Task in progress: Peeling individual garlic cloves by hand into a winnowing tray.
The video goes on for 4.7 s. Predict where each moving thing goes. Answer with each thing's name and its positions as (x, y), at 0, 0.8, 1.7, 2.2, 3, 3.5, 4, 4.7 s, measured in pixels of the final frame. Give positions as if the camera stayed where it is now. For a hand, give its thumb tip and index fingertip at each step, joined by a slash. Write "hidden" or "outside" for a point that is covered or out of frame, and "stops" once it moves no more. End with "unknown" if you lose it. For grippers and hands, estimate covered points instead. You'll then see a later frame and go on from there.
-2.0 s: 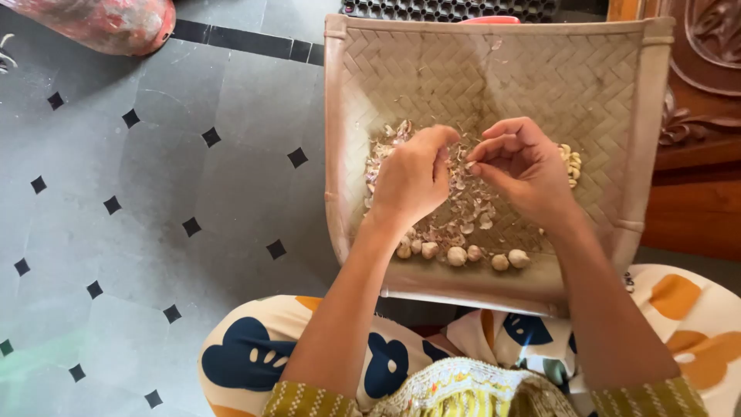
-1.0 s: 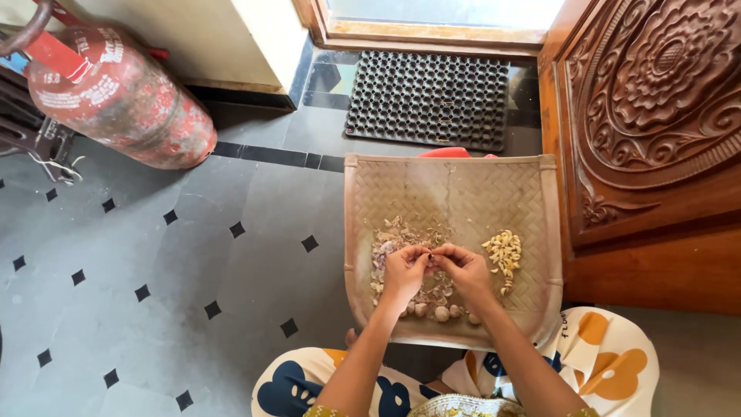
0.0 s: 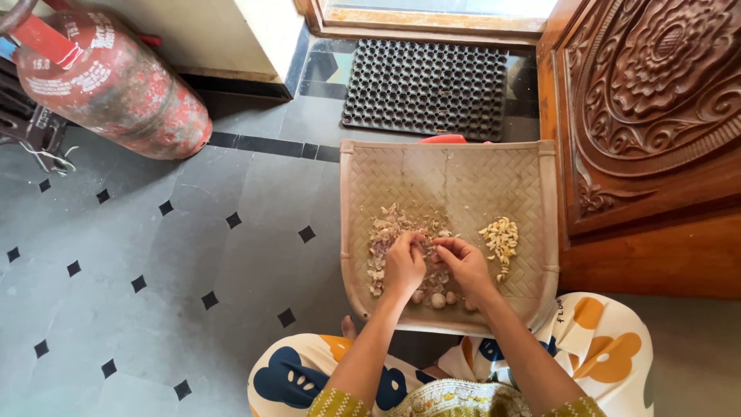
garlic bulb: hidden hidden (428, 256) (420, 255) (413, 252) stops
left hand: (414, 244)/(419, 238) (385, 237)/(388, 238) (423, 249)/(426, 240) (387, 248)/(378, 245) (385, 244)/(383, 232) (373, 238)/(381, 228) (392, 236)/(395, 223) (398, 228)/(410, 223)
right hand: (439, 249)/(434, 243) (417, 293)/(414, 275) (434, 249)/(432, 239) (430, 253)/(428, 235) (430, 256)/(429, 240) (431, 263)/(433, 245) (429, 269)/(430, 248) (423, 325)/(402, 296)

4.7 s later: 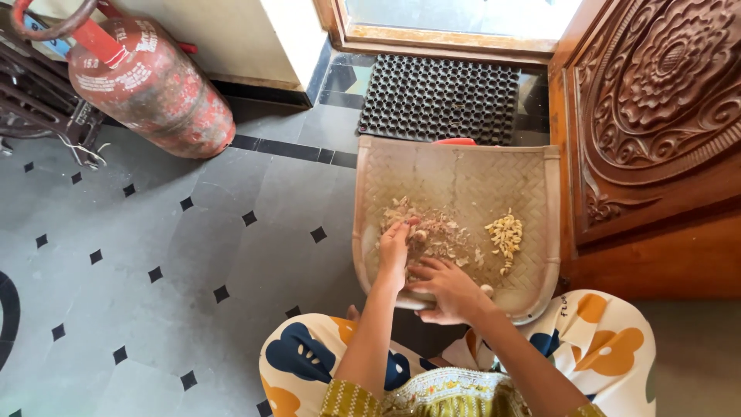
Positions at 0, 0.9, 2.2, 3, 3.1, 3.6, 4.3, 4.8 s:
woven winnowing tray: (457, 228) (462, 206) (452, 220) stops
left hand: (404, 225)/(416, 221) (370, 256)/(385, 255) (389, 242)/(388, 238) (430, 237)/(429, 233) (430, 235)/(429, 230) (425, 234)/(429, 235) stops
right hand: (425, 318)/(406, 289) (426, 288)/(410, 269) (418, 304)/(414, 288) (436, 235)/(432, 230) stops

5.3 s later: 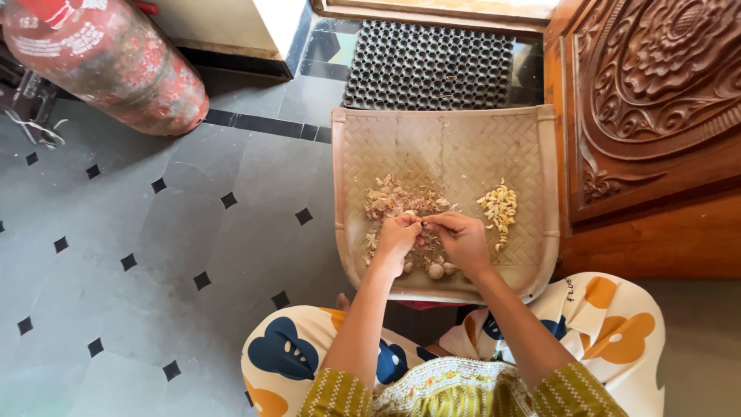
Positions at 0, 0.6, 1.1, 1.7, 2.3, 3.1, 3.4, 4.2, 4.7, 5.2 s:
garlic clove: (421, 221) (439, 210) (434, 212) (434, 213) (446, 199) (436, 207) (433, 209) (430, 212) (427, 214) (441, 206)
left hand: (422, 225)/(424, 226) (418, 212)/(421, 209) (429, 209)/(431, 210) (429, 207)/(428, 208) (435, 214)/(434, 211) (432, 208)/(433, 204) (427, 207)/(430, 206) (424, 207)/(422, 205) (421, 204)/(420, 202) (434, 209)/(434, 204)
right hand: (432, 226)/(427, 218) (451, 211)/(443, 203) (440, 216)/(435, 212) (438, 214)/(434, 214) (456, 199)/(449, 197) (443, 208)/(437, 206) (440, 213)/(435, 210) (439, 215)/(433, 211) (430, 228)/(424, 209) (450, 205)/(444, 201)

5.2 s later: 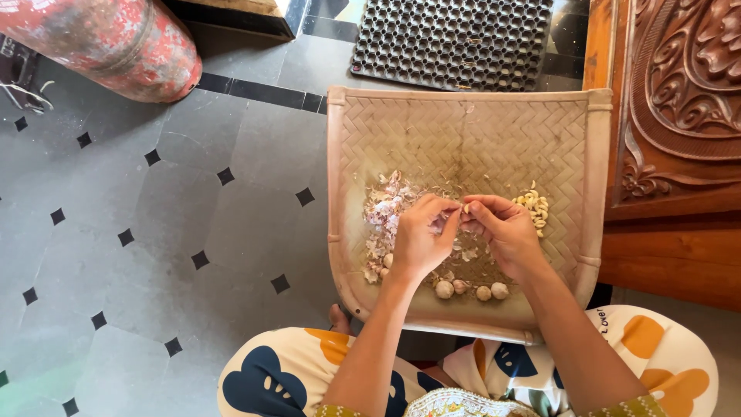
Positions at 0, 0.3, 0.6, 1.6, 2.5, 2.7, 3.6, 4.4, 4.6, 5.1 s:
left hand: (457, 214)/(457, 208) (462, 216)/(464, 208) (457, 213)/(461, 208) (439, 203)/(445, 199) (359, 196)/(367, 187) (364, 199)/(372, 189) (391, 180)/(398, 178) (395, 176)/(403, 172) (397, 176)/(405, 172) (403, 176)/(409, 173)
right hand: (476, 205)/(468, 200) (475, 206)/(467, 202) (474, 207)/(467, 203) (471, 211)/(466, 193) (422, 239)/(424, 208) (412, 247)/(398, 225) (420, 221)/(412, 212) (420, 242)/(406, 231) (444, 219)/(433, 211) (431, 207)/(433, 203)

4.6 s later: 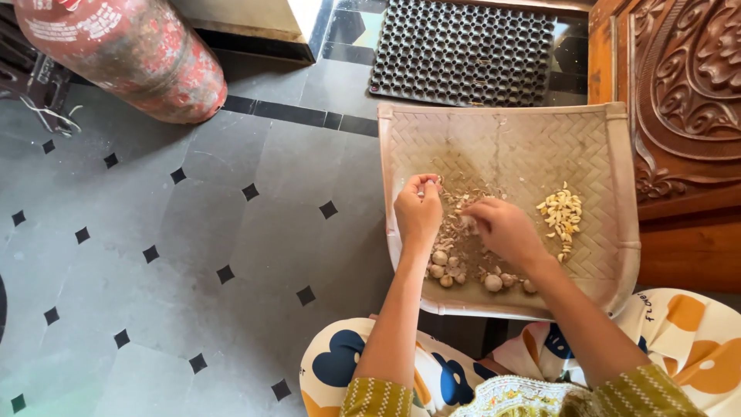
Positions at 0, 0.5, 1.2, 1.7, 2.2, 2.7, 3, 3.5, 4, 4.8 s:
garlic clove: hidden hidden (464, 205) (468, 202) (470, 207) (463, 199) (465, 204) (469, 206) (477, 206) (482, 210)
left hand: (429, 181)/(435, 178) (435, 181)/(439, 179) (459, 202)/(458, 201) (462, 202)/(462, 203) (472, 210)/(470, 214) (461, 201)/(459, 208) (460, 199)/(461, 207) (463, 198)/(463, 203) (470, 199)/(470, 203) (478, 205)/(480, 203)
right hand: (474, 220)/(464, 213) (460, 210)/(460, 207) (469, 210)/(463, 207) (476, 204)/(470, 202) (476, 210)/(470, 210) (478, 204)/(473, 192) (468, 210)/(466, 202) (469, 206)/(473, 206) (472, 213)/(480, 210) (483, 212)/(484, 217)

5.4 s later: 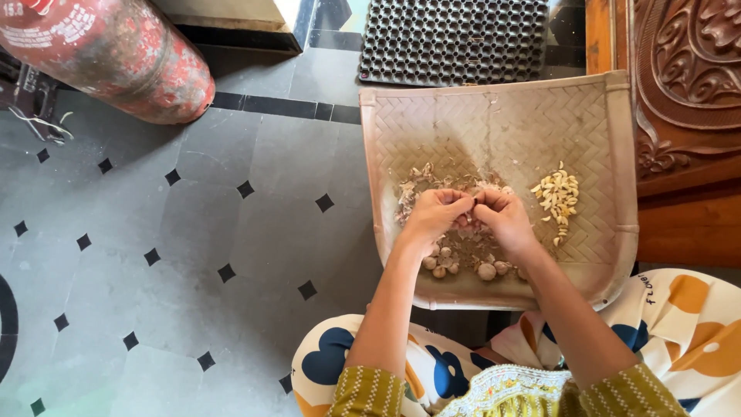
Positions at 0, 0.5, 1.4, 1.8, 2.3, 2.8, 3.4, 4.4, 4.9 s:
garlic clove: (475, 200) (473, 190) (478, 184) (475, 185) (470, 174) (476, 183) (469, 185) hidden hidden
left hand: (471, 199)/(473, 204) (463, 188)/(466, 198) (473, 187)/(474, 190) (471, 185)/(473, 189) (467, 175)/(471, 186) (471, 182)/(472, 186) (462, 185)/(469, 185) (431, 176)/(436, 180) (442, 183)/(443, 182)
right hand: (474, 210)/(470, 210) (486, 186)/(479, 201) (485, 191)/(483, 184) (484, 188)/(479, 184) (496, 178)/(490, 175) (482, 188)/(479, 182) (475, 193)/(472, 186) (459, 172)/(456, 170) (460, 174)/(459, 168)

